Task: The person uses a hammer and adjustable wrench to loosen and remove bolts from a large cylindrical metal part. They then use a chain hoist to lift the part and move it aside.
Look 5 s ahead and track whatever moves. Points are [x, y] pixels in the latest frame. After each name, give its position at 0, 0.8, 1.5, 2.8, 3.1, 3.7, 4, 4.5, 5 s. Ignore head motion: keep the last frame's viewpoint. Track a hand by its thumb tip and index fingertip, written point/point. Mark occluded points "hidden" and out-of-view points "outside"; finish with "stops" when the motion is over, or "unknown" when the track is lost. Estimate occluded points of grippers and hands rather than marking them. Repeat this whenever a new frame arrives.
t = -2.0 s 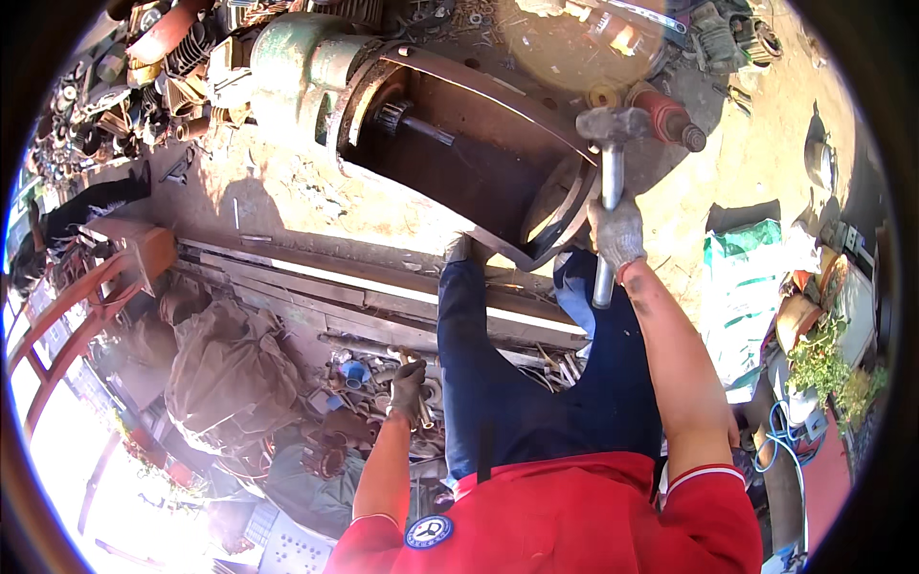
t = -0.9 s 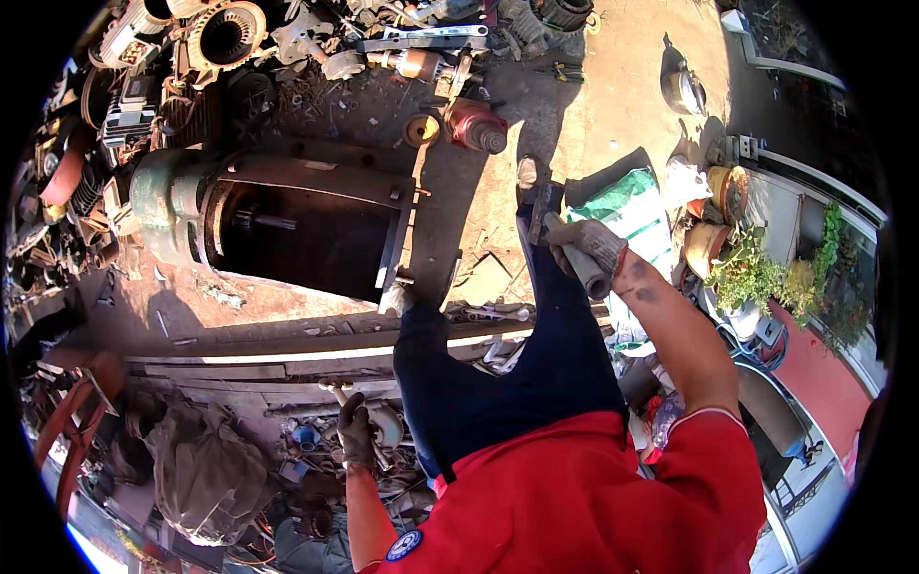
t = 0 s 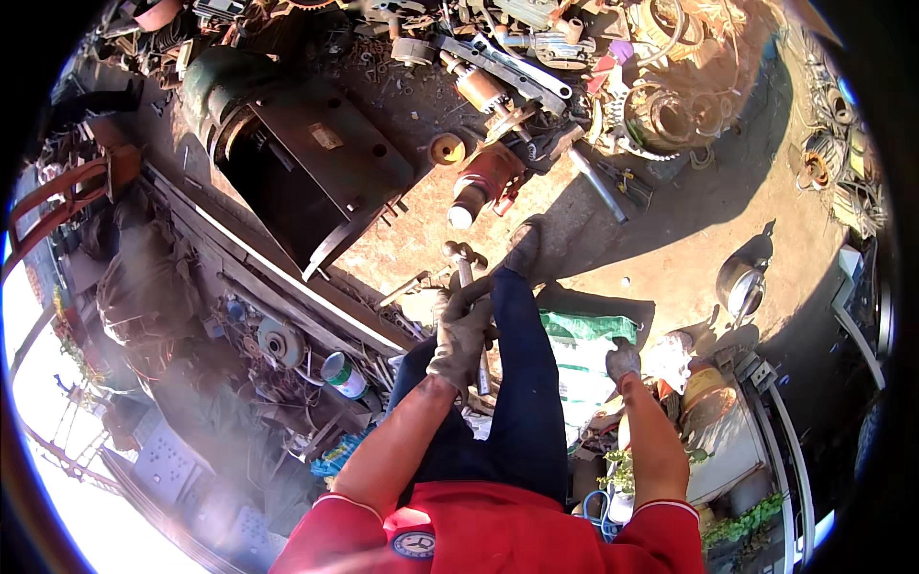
small ball-peen hammer: [472, 304] [394, 282] stops
white and green woven sack: [586, 359] [586, 359] [586, 359] [586, 359] [586, 359] [577, 368] [583, 376] [604, 396] [621, 385]
left hand: [487, 301]/[486, 283] [382, 389]/[385, 387] [588, 449]/[598, 440] [678, 434]/[685, 433] [572, 445]/[571, 456] [559, 428]/[559, 425] [595, 436]/[596, 430] [617, 460]/[620, 454] [596, 443]/[594, 442]
right hand: [616, 351]/[615, 339] [649, 370]/[652, 367] [716, 150]/[718, 147] [561, 321]/[553, 286] [640, 362]/[640, 341] [653, 344]/[651, 326] [603, 373]/[597, 352] [562, 254]/[546, 230] [571, 349]/[572, 320]

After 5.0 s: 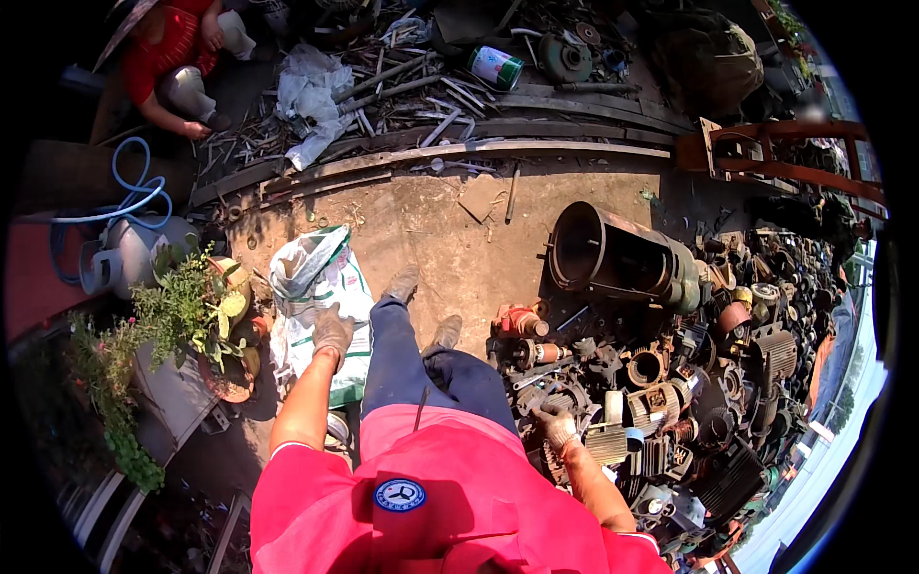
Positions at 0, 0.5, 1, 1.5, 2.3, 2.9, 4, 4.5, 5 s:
white and green woven sack: [322, 309] [323, 288] [333, 305] [334, 317] [338, 296] [325, 302] hidden hidden [360, 312]
left hand: [351, 319]/[336, 305] [352, 258]/[346, 261] [386, 296]/[382, 300] [365, 342]/[359, 349] [385, 290]/[379, 294] [384, 295]/[376, 292] [437, 296]/[428, 295] [489, 314]/[482, 306] [412, 312]/[397, 313]
right hand: [538, 412]/[536, 410] [513, 407]/[512, 401] [510, 432]/[511, 425] [520, 448]/[519, 441] [491, 453]/[495, 443] [497, 452]/[494, 448] [490, 453]/[490, 448] [452, 469]/[448, 469] [548, 457]/[547, 449]

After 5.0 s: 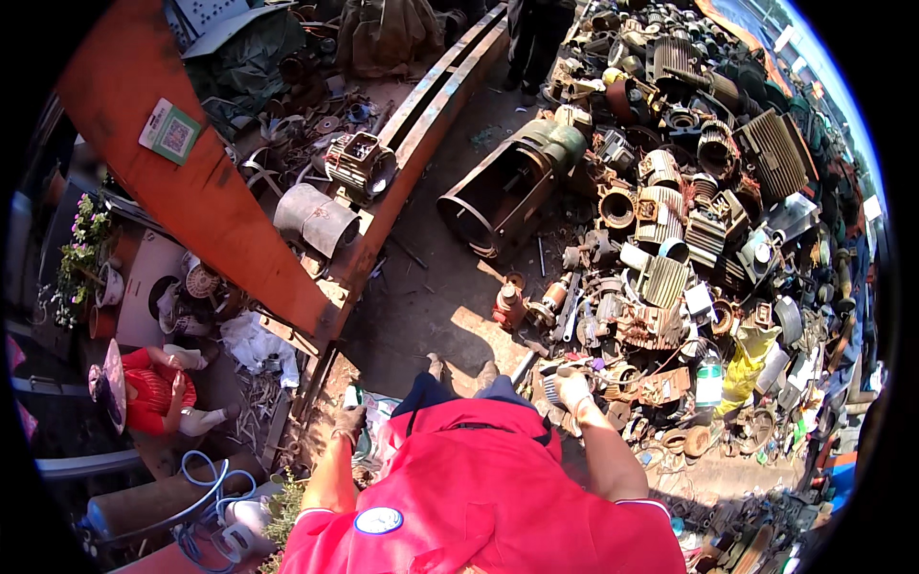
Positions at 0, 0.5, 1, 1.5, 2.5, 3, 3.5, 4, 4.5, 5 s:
white and green woven sack: [369, 428] [387, 420] [378, 420] [372, 405] [364, 403] [361, 403] [356, 402] [355, 404] [518, 402] [518, 402]
left hand: [365, 406]/[365, 412] [405, 404]/[407, 409] [406, 421]/[405, 427] [378, 377]/[375, 384] [374, 363]/[374, 368] [369, 368]/[367, 374] [369, 357]/[369, 361] [389, 352]/[387, 358] [439, 279]/[436, 278] [548, 144]/[539, 140]
right hand: [555, 378]/[555, 371] [563, 223]/[573, 205] [562, 261]/[569, 252] [569, 378]/[568, 378] [541, 379]/[541, 380] [527, 379]/[527, 377] [530, 369]/[532, 368] [553, 353]/[551, 354] [560, 359]/[563, 372] [566, 389]/[565, 388]

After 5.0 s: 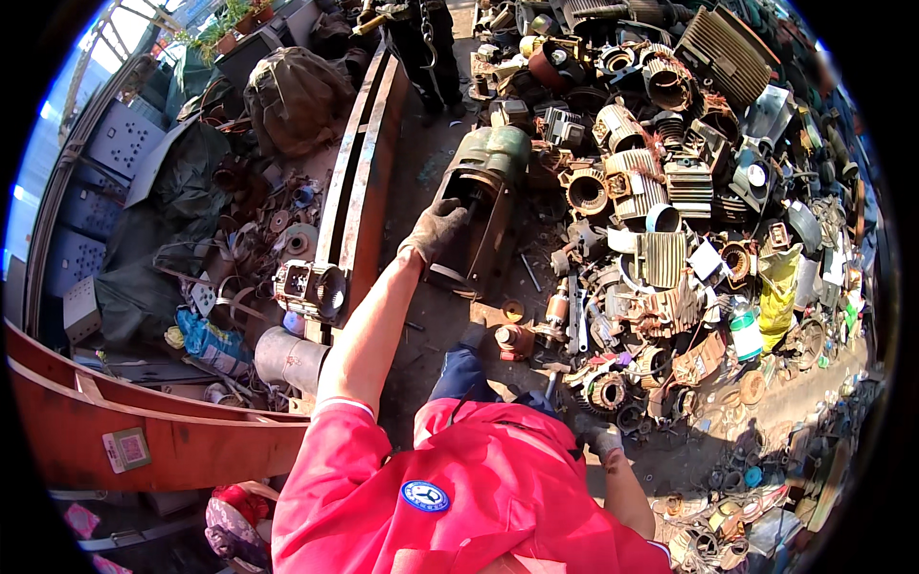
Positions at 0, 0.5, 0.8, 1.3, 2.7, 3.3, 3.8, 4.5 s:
hoist chain with hook: [428, 32] [428, 32] [428, 32] [431, 0] [522, 119] [587, 155] [596, 161] [581, 177]
left hand: [467, 211]/[459, 204] [469, 88]/[461, 81] [475, 78]/[466, 76] [463, 79]/[452, 74] [516, 166]/[513, 167] [552, 174]/[548, 175] [561, 175]/[557, 178] [556, 195]/[554, 197]
right hand: [591, 427]/[590, 426] [571, 385]/[572, 385] [567, 374]/[573, 374] [574, 376]/[579, 374] [536, 369]/[541, 373] [543, 362]/[544, 364] [542, 382]/[544, 384] [538, 363]/[537, 361]

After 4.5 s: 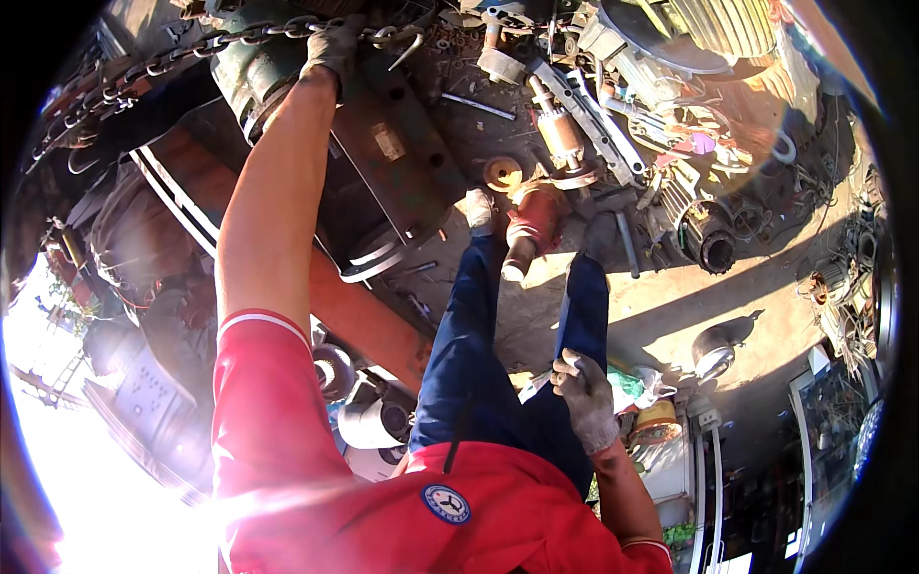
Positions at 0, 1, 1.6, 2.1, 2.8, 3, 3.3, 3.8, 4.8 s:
hoist chain with hook: [266, 34] [300, 58] [333, 63] [341, 61] [350, 71] [352, 87] [370, 103] [348, 119] [341, 129]
left hand: [362, 25]/[366, 26] [385, 53]/[386, 56] [409, 58]/[408, 63] [411, 76]/[401, 69] [424, 72]/[428, 77] [433, 87]/[438, 90] [456, 120]/[456, 112] [407, 115]/[412, 114] [404, 112]/[416, 116]
right hand: [567, 378]/[568, 356] [528, 357]/[535, 333] [526, 347]/[533, 327] [541, 358]/[546, 338] [494, 285]/[500, 263] [477, 164]/[476, 163] [450, 103]/[451, 114] [415, 106]/[414, 93] [433, 83]/[430, 82]

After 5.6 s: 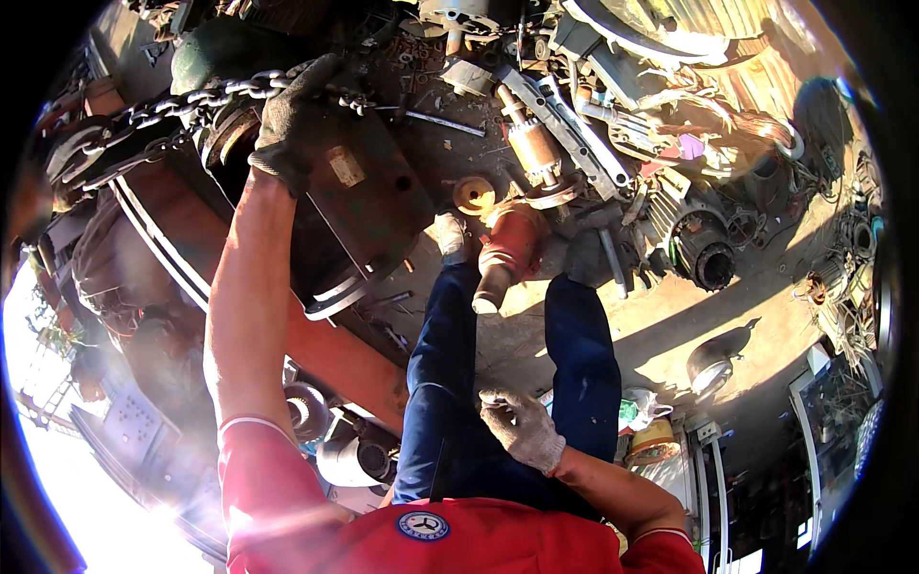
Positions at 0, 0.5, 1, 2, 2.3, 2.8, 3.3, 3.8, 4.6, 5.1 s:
hoist chain with hook: [258, 89] [206, 108] [242, 66] [249, 97] [243, 125] [210, 148] [138, 219] stops
left hand: [328, 90]/[330, 60] [235, 74]/[243, 86] [310, 35]/[320, 52] [274, 63]/[285, 62] [251, 75]/[258, 73] [195, 109]/[200, 99] [338, 264]/[313, 249] [477, 449]/[468, 436] [503, 451]/[504, 440] [489, 458]/[491, 443]
right hand: [485, 416]/[486, 397] [598, 433]/[599, 420] [583, 439]/[583, 426] [571, 445]/[570, 431] [566, 447]/[566, 433] [546, 447]/[546, 434] [546, 468]/[549, 449] [592, 526]/[591, 512] outside outside/[494, 573]

